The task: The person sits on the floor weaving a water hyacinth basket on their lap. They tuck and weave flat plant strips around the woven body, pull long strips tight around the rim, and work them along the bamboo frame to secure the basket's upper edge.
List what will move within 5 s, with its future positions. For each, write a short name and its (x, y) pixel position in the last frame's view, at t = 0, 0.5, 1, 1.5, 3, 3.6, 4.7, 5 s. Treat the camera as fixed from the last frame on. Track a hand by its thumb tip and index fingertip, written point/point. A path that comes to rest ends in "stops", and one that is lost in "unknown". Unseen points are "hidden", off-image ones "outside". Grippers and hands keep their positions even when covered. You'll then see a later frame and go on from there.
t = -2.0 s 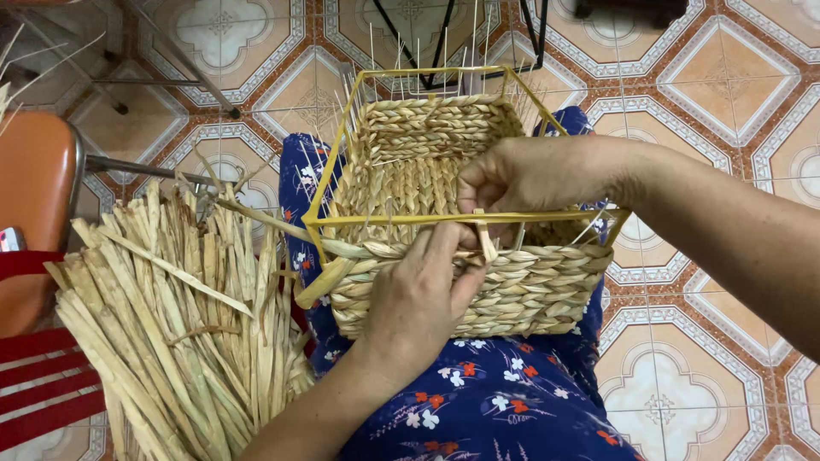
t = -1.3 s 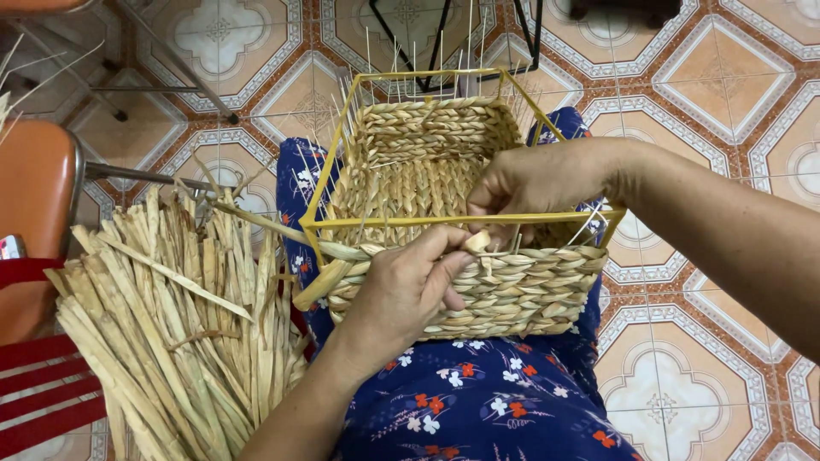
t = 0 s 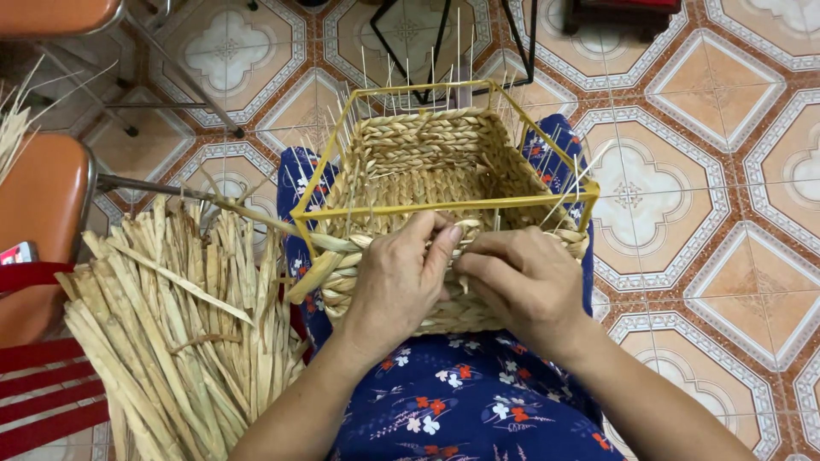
short water hyacinth strip: (464, 262) (507, 268) (488, 217) (471, 224) (478, 243) (479, 242) (472, 236) (483, 236)
left hand: (457, 230)/(451, 238) (456, 246)/(463, 238) (446, 269)/(471, 244) (468, 249)/(462, 238) (485, 258)/(468, 248) (487, 259)/(468, 247) (468, 237)/(467, 245) (470, 229)/(468, 242)
right hand: (470, 273)/(468, 259) (531, 299)/(530, 292) (495, 177)/(500, 168) (476, 225)/(445, 219) (487, 243)/(491, 238) (479, 241)/(477, 237) (515, 172)/(509, 159) (498, 259)/(502, 234)

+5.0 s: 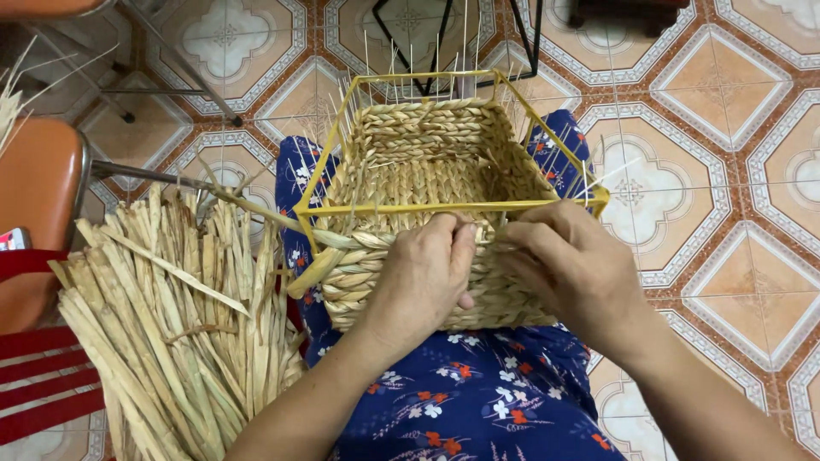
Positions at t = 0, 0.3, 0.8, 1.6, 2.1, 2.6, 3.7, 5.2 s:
woven basket with yellow frame: (442, 218) (446, 219) (449, 220) (446, 223) (445, 223) (448, 218) (454, 219) (460, 231)
short water hyacinth strip: (487, 236) (511, 254) (505, 233) (494, 224) (490, 229) (488, 230) (502, 233) (524, 254)
left hand: (475, 228)/(472, 241) (474, 238)/(469, 236) (464, 255)/(499, 229) (490, 239)/(486, 232) (492, 264)/(479, 254) (502, 274)/(505, 244) (495, 254)/(488, 228) (498, 247)/(511, 235)
right hand: (502, 259)/(506, 234) (532, 272)/(546, 264) (511, 242)/(524, 228) (489, 223)/(467, 220) (490, 222)/(494, 227) (485, 219)/(482, 225) (515, 229)/(519, 240) (533, 273)/(545, 266)

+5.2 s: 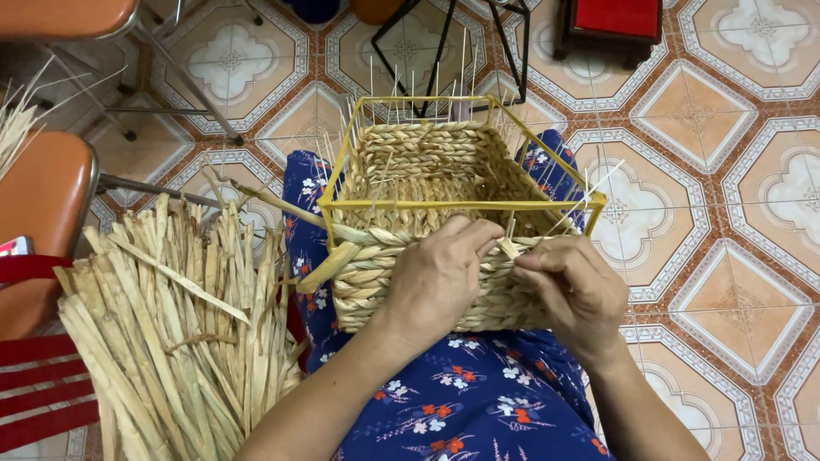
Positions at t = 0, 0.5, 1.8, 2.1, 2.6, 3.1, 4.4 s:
woven basket with yellow frame: (451, 228) (446, 224) (411, 229) (412, 229) (411, 232) (420, 234) (439, 207)
long water hyacinth strip: (327, 268) (327, 268) (321, 270) (296, 268) (296, 268) (202, 285) (459, 213)
thin water hyacinth strip: (279, 204) (279, 204) (279, 204) (283, 227) (280, 247) (327, 228) hidden
left hand: (487, 243)/(498, 232) (381, 273)/(393, 246) (335, 281)/(313, 276) (293, 239)/(275, 208) (244, 253)/(235, 246) (317, 230)/(312, 219) (320, 214)/(312, 200)
right hand: (518, 267)/(529, 259) (539, 233)/(544, 225) (371, 241)/(366, 227) (373, 244)/(368, 223) (341, 241)/(336, 224) (352, 236)/(347, 227) (590, 179)/(589, 156)

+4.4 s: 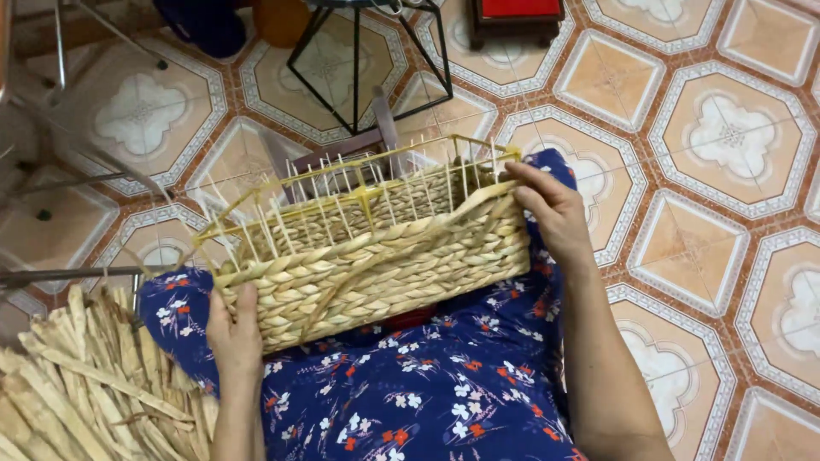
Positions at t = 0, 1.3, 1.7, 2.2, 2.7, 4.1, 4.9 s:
woven basket with yellow frame: (374, 250) (357, 251) (358, 248) (354, 249) (348, 251) (386, 251) (398, 247)
long water hyacinth strip: (397, 250) (565, 100) (328, 226) (312, 221) (308, 226) (434, 323) (401, 337)
thin water hyacinth strip: hidden (489, 209) (487, 221) (466, 178) (468, 147) hidden hidden
left hand: (250, 285)/(240, 269) (481, 179)/(484, 174) (437, 208)/(425, 212) (468, 217)/(450, 223) (456, 179)/(452, 184) (421, 371)/(409, 366) (50, 411)/(35, 425)
right hand: (517, 191)/(511, 168) (518, 169)/(504, 154) (486, 184)/(481, 180) (499, 179)/(486, 173) (475, 184)/(468, 173) (492, 193)/(496, 195) (500, 193)/(498, 191)

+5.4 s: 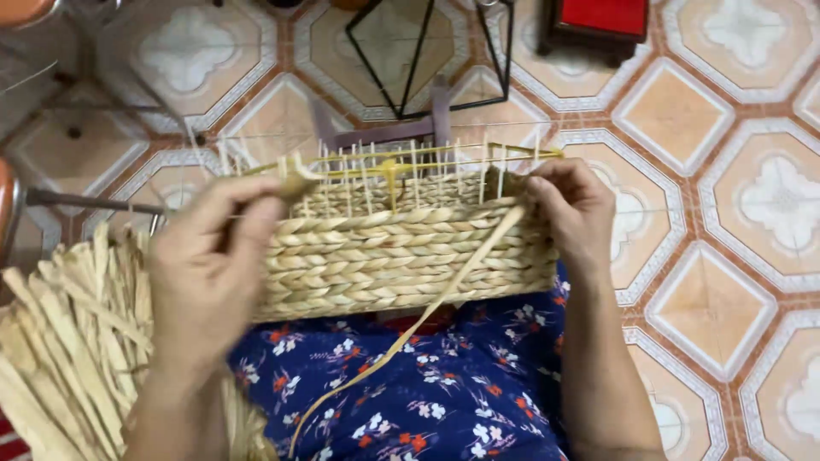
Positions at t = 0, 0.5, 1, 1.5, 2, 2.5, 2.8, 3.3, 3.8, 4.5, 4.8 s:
long water hyacinth strip: (416, 327) (416, 327) (453, 308) (505, 214) (412, 94) (401, 177) (491, 198) (367, 244) (318, 203) (439, 207) (439, 207)
long water hyacinth strip with ragged end: (288, 188) (557, 187) (544, 196) (532, 214) (518, 235) (502, 259) (502, 259) hidden hidden (449, 210) (444, 229)
left hand: (274, 202)/(284, 179) (524, 200)/(514, 195) (522, 203)/(513, 197) (482, 231)/(497, 198) (516, 203)/(501, 199) (497, 211)/(497, 186) (482, 199)/(474, 176) (481, 229)/(479, 199) (455, 202)/(461, 180) (403, 250)/(391, 248) (417, 256)/(412, 256)
right hand: (535, 182)/(540, 176) (556, 207)/(558, 201) (539, 209)/(541, 202) (549, 164)/(545, 164) (514, 185)/(518, 177) (503, 203)/(492, 194) (512, 182)/(512, 183) (541, 177)/(529, 169) (493, 199)/(497, 188) (536, 183)/(524, 174) (507, 209)/(513, 176)

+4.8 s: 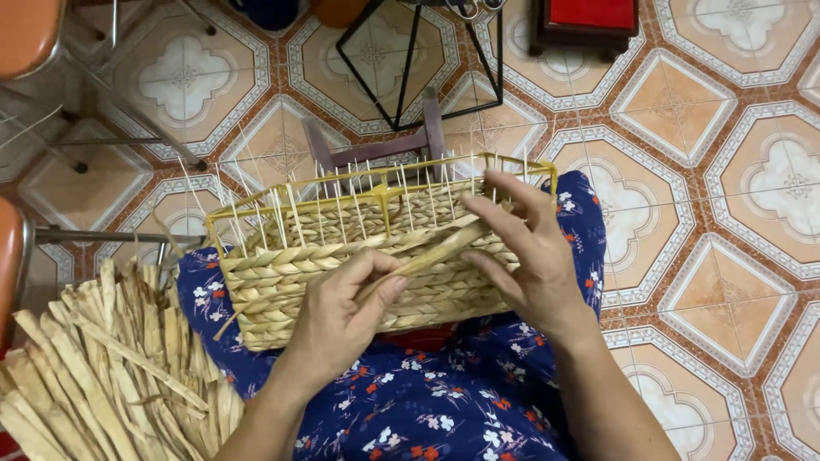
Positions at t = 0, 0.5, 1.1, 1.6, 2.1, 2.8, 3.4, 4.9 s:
woven basket with yellow frame: (384, 256) (403, 266) (403, 266) (403, 266) (403, 266) (403, 266) (403, 266) (386, 255)
scissors with yellow-grey handles: (474, 6) (474, 6) outside (494, 10) (539, 166) (522, 118) outside outside
long water hyacinth strip with ragged end: (416, 264) (390, 207) (370, 149) (352, 100) (397, 55) (414, 82) (299, 145) (487, 185)
left hand: (402, 282)/(399, 282) (404, 228)/(410, 210) (370, 210)/(382, 186) (363, 162)/(363, 140) (391, 126)/(390, 105) (420, 135)/(421, 110) (345, 202)/(352, 177) (475, 195)/(481, 169)
right hand: (488, 233)/(490, 202) (499, 154)/(489, 149) (474, 37)/(490, 15) (522, 51)/(509, 7) (535, 219)/(524, 159) (518, 165)/(508, 141) (487, 26)/(499, 1) (509, 205)/(505, 192)

